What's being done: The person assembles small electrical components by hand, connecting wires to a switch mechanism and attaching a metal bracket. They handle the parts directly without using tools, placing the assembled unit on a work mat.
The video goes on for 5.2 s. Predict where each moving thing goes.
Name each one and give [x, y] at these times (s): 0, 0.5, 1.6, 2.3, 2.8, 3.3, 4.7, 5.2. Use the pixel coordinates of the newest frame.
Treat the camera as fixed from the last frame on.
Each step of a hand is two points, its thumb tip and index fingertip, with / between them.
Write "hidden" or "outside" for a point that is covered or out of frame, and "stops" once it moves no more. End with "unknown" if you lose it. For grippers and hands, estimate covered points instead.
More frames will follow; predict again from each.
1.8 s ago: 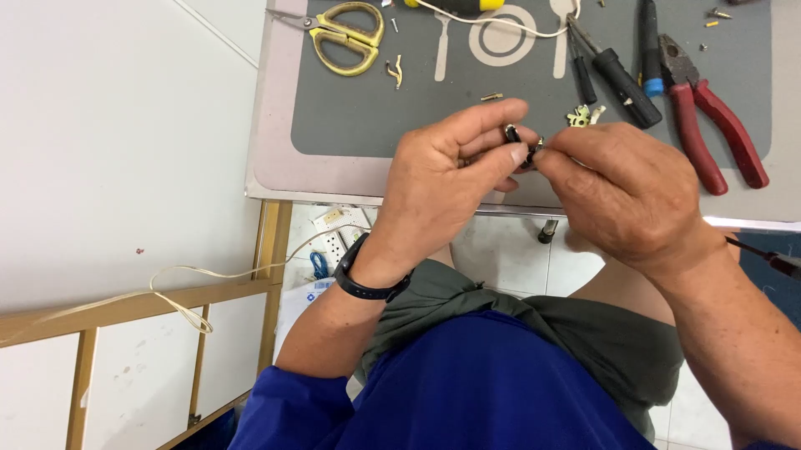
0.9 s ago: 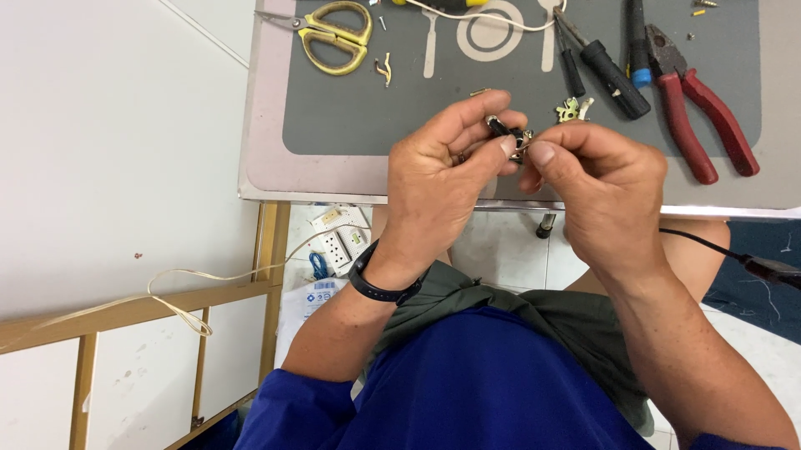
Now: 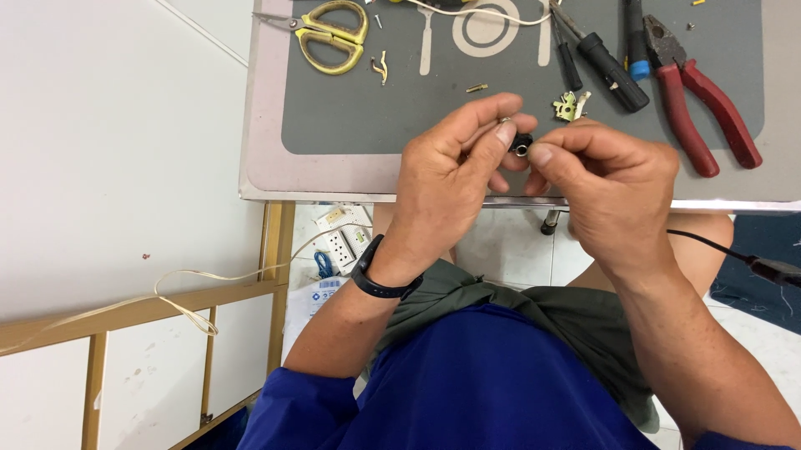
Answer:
black switch lever with white tip and spring: [518, 143] [519, 134] [516, 134] [523, 149] [525, 153] [532, 151] [531, 143] [526, 147]
left hand: [509, 129]/[520, 100] [518, 147]/[513, 102] [515, 141]/[503, 88] [525, 155]/[527, 120] [527, 158]/[529, 127] [524, 142]/[531, 116] [529, 153]/[525, 113] [526, 157]/[519, 120]
right hand: [530, 144]/[532, 152] [531, 138]/[529, 145] [534, 139]/[528, 127] [554, 150]/[547, 163] [567, 158]/[550, 167] [550, 155]/[545, 171] [557, 153]/[543, 135] [544, 144]/[549, 140]

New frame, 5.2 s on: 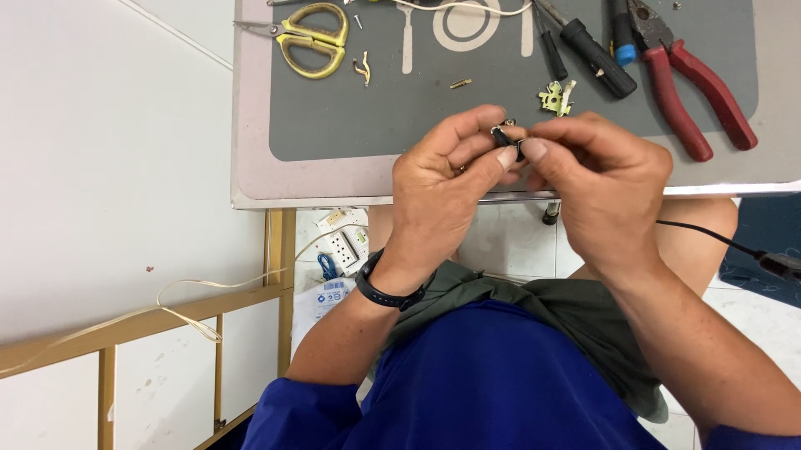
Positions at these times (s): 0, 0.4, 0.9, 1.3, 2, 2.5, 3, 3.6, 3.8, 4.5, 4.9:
black switch lever with white tip and spring: [508, 143] [503, 136] [512, 148] [480, 151] [529, 153] [527, 158] [510, 166] [476, 183] [474, 170] [460, 143] [507, 124]
brass metal bracket with white arm: [556, 98] [556, 98] [556, 98] [556, 98] [556, 98] [556, 98] [556, 98] [556, 98] [556, 98] [555, 91] [565, 125]
left hand: [508, 153]/[500, 115] [502, 145]/[497, 109] [491, 141]/[500, 129] [518, 149]/[533, 155] [527, 166]/[547, 134] [512, 162]/[534, 138] [512, 176]/[510, 146] [480, 203]/[469, 161] [473, 191]/[458, 143] [461, 165]/[443, 114] [501, 150]/[497, 95]
right hand: [526, 139]/[531, 135] [527, 146]/[510, 152] [522, 157]/[517, 161] [525, 160]/[524, 166] [547, 162]/[546, 156] [538, 162]/[530, 153] [531, 174]/[522, 178] [497, 188]/[485, 200] [498, 180]/[485, 189] [582, 94]/[570, 94] [581, 128]/[590, 123]

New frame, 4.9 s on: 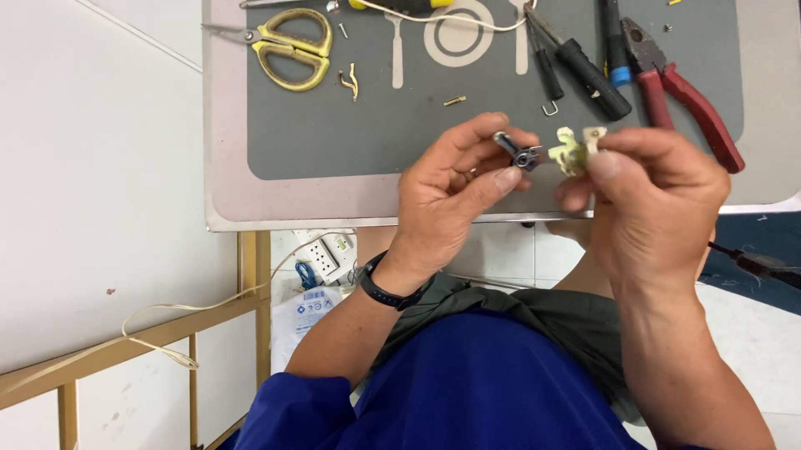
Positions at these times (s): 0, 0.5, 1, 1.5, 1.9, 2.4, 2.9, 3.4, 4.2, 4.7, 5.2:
black switch lever with white tip and spring: [517, 151] [579, 151] [573, 154] [576, 162] [575, 167] [575, 169] [577, 172] [563, 167] [555, 177] [567, 177] [573, 192]
brass metal bracket with white arm: [574, 151] [625, 163] [636, 148] [607, 176] [615, 181] [614, 181] [608, 183] [596, 184] [581, 204] [568, 187] [574, 200]
left hand: [511, 178]/[506, 121] [568, 177]/[572, 110] [567, 187]/[559, 121] [572, 193]/[565, 133] [573, 198]/[560, 143] [574, 198]/[562, 141] [574, 201]/[564, 145] [561, 193]/[556, 142] [574, 198]/[556, 168] [572, 148]/[556, 191] [586, 162]/[557, 208]
right hand: [588, 153]/[597, 148] [646, 168]/[655, 157] [637, 165]/[641, 148] [602, 178]/[626, 191] [604, 180]/[633, 192] [608, 181]/[632, 194] [602, 187]/[624, 194] [597, 206]/[608, 197] [571, 208]/[598, 182] [591, 192]/[573, 163] [598, 203]/[570, 179]

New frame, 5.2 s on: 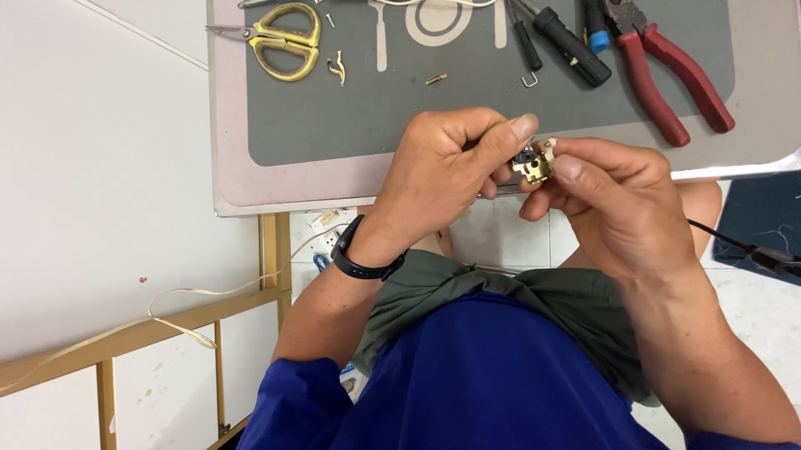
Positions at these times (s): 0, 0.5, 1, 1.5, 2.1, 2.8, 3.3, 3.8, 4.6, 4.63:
black switch lever with white tip and spring: [524, 154] [535, 148] [542, 150] [539, 166] [539, 153] [557, 147] [545, 163] [550, 169] [561, 169] [562, 170]
brass metal bracket with white arm: [536, 165] [541, 163] [546, 166] [543, 173] [539, 176] [553, 165] [549, 179] [551, 183] [554, 195] [554, 197]
left hand: [530, 122]/[515, 172] [535, 117]/[520, 166] [536, 124]/[535, 163] [549, 135]/[535, 178] [544, 112]/[526, 166] [540, 133]/[561, 139] [532, 149]/[559, 131] [542, 163]/[557, 133] [537, 178]/[552, 167] [536, 178]/[553, 169]
right hand: [561, 168]/[535, 146] [565, 172]/[548, 141] [563, 163]/[542, 144] [549, 162]/[532, 158] [546, 167]/[534, 198] [571, 157]/[538, 161] [555, 177]/[541, 172] [546, 185]/[534, 172] [560, 197]/[551, 216] [560, 198]/[550, 216]

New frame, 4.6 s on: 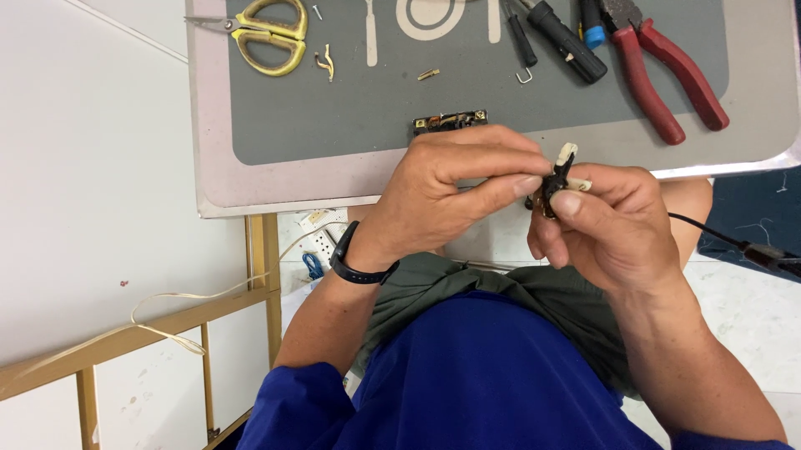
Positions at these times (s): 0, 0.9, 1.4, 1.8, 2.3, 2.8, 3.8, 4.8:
black switch lever with white tip and spring: [559, 170] [548, 196] [546, 168] [525, 161] [512, 153] [509, 147] [545, 177] [536, 175]
brass metal bracket with white arm: [552, 198] [553, 206] [543, 187] [533, 178] [523, 178] [516, 172] [540, 201] [529, 197]
left hand: [534, 178]/[551, 169] [536, 183]/[547, 181] [534, 201]/[529, 162] [533, 195]/[517, 159] [511, 188]/[497, 158] [507, 180]/[500, 145] [532, 209]/[543, 171] [523, 207]/[531, 170]
right hand: [557, 198]/[546, 216] [595, 194]/[565, 195] [562, 188]/[554, 170] [546, 171]/[547, 157] [521, 184]/[539, 157] [548, 177]/[546, 153] [556, 183]/[556, 191] [555, 165]/[538, 163]

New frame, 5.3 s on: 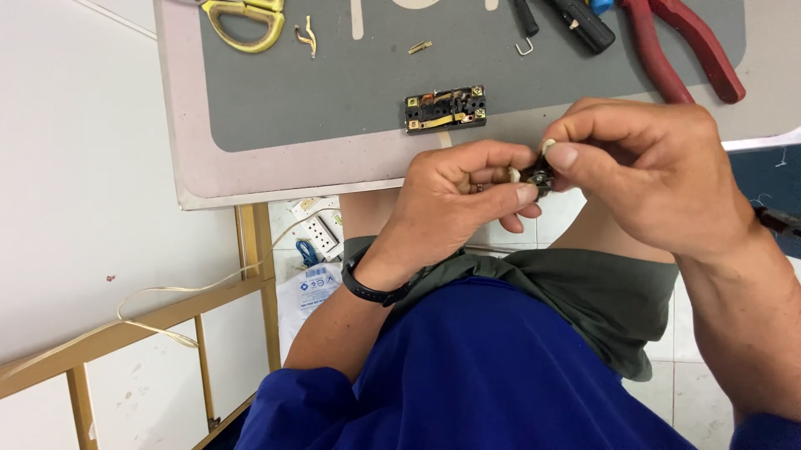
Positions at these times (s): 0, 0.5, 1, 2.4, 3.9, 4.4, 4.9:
black switch lever with white tip and spring: [542, 164] [524, 142] [532, 146] [528, 167] [537, 194] [523, 166] [527, 171]
brass metal bracket with white arm: [536, 183] [532, 166] [538, 170] [530, 187] [552, 205] [526, 179] [530, 196]
left hand: [532, 194]/[539, 161] [525, 170]/[520, 160] [532, 173]/[529, 168] [531, 195]/[529, 181] [554, 217]/[562, 196] [535, 188]/[548, 154] [522, 184]/[550, 139]
right hand: [550, 151]/[543, 159] [562, 128]/[544, 118] [560, 148]/[564, 168] [546, 160]/[552, 179] [544, 189]/[571, 186] [536, 151]/[542, 158] [541, 175]/[539, 160]

